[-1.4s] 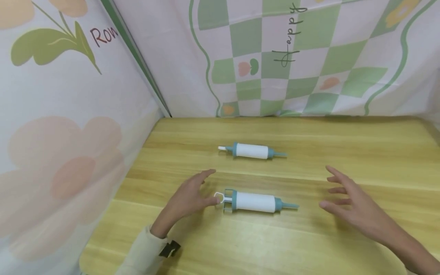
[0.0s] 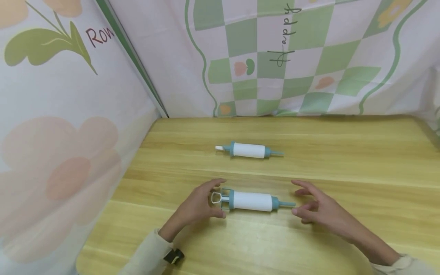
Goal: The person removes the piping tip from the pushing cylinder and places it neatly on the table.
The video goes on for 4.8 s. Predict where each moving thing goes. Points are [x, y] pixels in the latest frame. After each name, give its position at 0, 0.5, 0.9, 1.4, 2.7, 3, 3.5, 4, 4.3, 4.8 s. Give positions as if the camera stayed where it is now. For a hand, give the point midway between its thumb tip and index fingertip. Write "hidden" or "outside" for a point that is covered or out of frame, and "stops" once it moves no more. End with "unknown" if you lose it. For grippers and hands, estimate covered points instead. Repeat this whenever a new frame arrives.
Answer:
large white piping cylinder with plunger: [249, 201] [249, 201] [249, 201] [249, 201] [259, 201] [262, 197] [266, 192] [264, 192] stops
teal screw collar ring: [275, 203] [275, 203] [275, 203] [275, 203] [287, 201] [290, 199] [296, 194] [294, 194] stops
long teal piping tip: [287, 204] [287, 204] [287, 204] [287, 204] [299, 202] [303, 199] [309, 194] [306, 194] stops
left hand: [235, 197] [239, 197] [242, 199] [243, 200] [251, 201] [253, 197] [255, 190] [255, 191] [253, 190] [252, 188]
right hand: [302, 194] [295, 196] [290, 198] [285, 200] [295, 200] [300, 196] [305, 188] [302, 191] [301, 192] [298, 192]

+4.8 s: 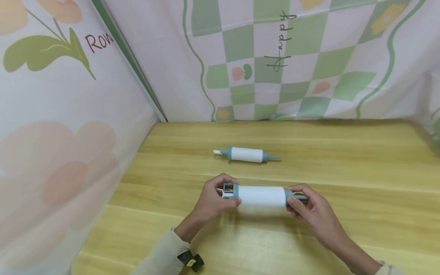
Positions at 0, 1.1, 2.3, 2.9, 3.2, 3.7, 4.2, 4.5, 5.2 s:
right hand: [295, 196] [302, 185] [296, 194] [297, 195] [298, 196] [301, 191] [300, 194] [300, 196] [302, 192]

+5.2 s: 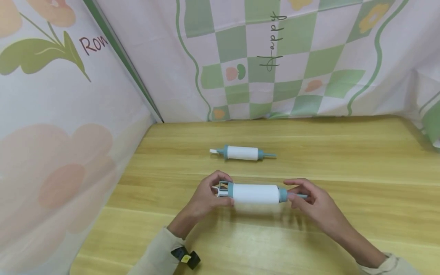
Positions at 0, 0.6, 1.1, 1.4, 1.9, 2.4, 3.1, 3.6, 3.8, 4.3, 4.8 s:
large white piping cylinder with plunger: [252, 193] [252, 195] [251, 194] [250, 195] [248, 195] [247, 195] stops
teal screw collar ring: [283, 195] [282, 197] [283, 196] [282, 197] [280, 196] [279, 196] [279, 198] [280, 195] [282, 193] [287, 191] [291, 190]
left hand: [241, 191] [242, 192] [241, 193] [240, 193] [238, 193] [237, 193] stops
right hand: [295, 188] [292, 193] [294, 189] [292, 192] [288, 192] [287, 194] [288, 192] [289, 191] [292, 190] [297, 188] [301, 188]

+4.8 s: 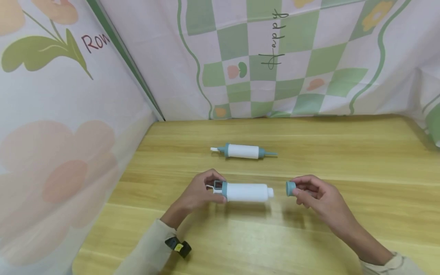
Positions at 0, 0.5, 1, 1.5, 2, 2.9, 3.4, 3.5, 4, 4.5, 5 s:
teal screw collar ring: [291, 189] [289, 189] [288, 190] [286, 191] [283, 193] [276, 195] [269, 194] [269, 194] [267, 196] [264, 192] [258, 187]
long teal piping tip: [303, 191] [302, 192] [301, 192] [299, 193] [296, 195] [288, 196] [281, 196] [281, 196] [278, 198] [273, 196] [269, 189]
left hand: [235, 191] [236, 189] [234, 192] [235, 192] [233, 180] [257, 183] [266, 190] [267, 191] [273, 197] [272, 193] [265, 188]
right hand: [302, 187] [300, 187] [299, 187] [297, 189] [295, 191] [289, 193] [281, 193] [281, 193] [279, 195] [283, 192] [285, 190]

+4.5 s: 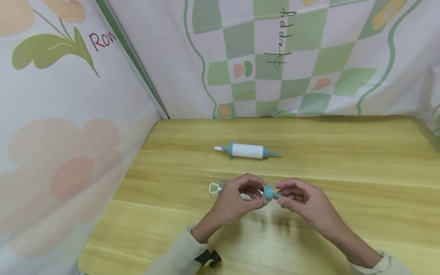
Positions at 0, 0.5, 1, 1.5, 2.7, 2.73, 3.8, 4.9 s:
teal screw collar ring: [268, 192] [262, 187] [263, 189] [265, 191] [265, 191] [265, 191] [267, 193] [290, 192]
long teal piping tip: [277, 196] [273, 190] [274, 191] [274, 192] [259, 190] [259, 190] [260, 193] [272, 192]
right hand: [287, 193] [290, 191] [290, 193] [287, 192] [280, 191] [280, 191] [278, 194] [301, 194]

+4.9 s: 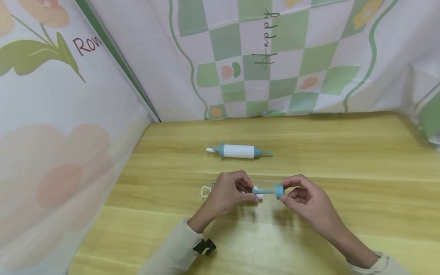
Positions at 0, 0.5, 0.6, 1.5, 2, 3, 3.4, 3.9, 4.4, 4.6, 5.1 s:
teal screw collar ring: [279, 191] [288, 191] [291, 191] [305, 192] [310, 194] [315, 197] stops
long teal piping tip: [262, 192] [266, 191] [267, 191] [280, 190] [287, 192] [294, 195] [294, 201] stops
left hand: [265, 195] [270, 195] [271, 195] [283, 195] [290, 196] [297, 200] [297, 203] [298, 200] [299, 194] stops
right hand: [290, 192] [300, 192] [302, 192] [315, 193] [319, 193] [323, 197] [324, 199] [324, 199] [322, 197] stops

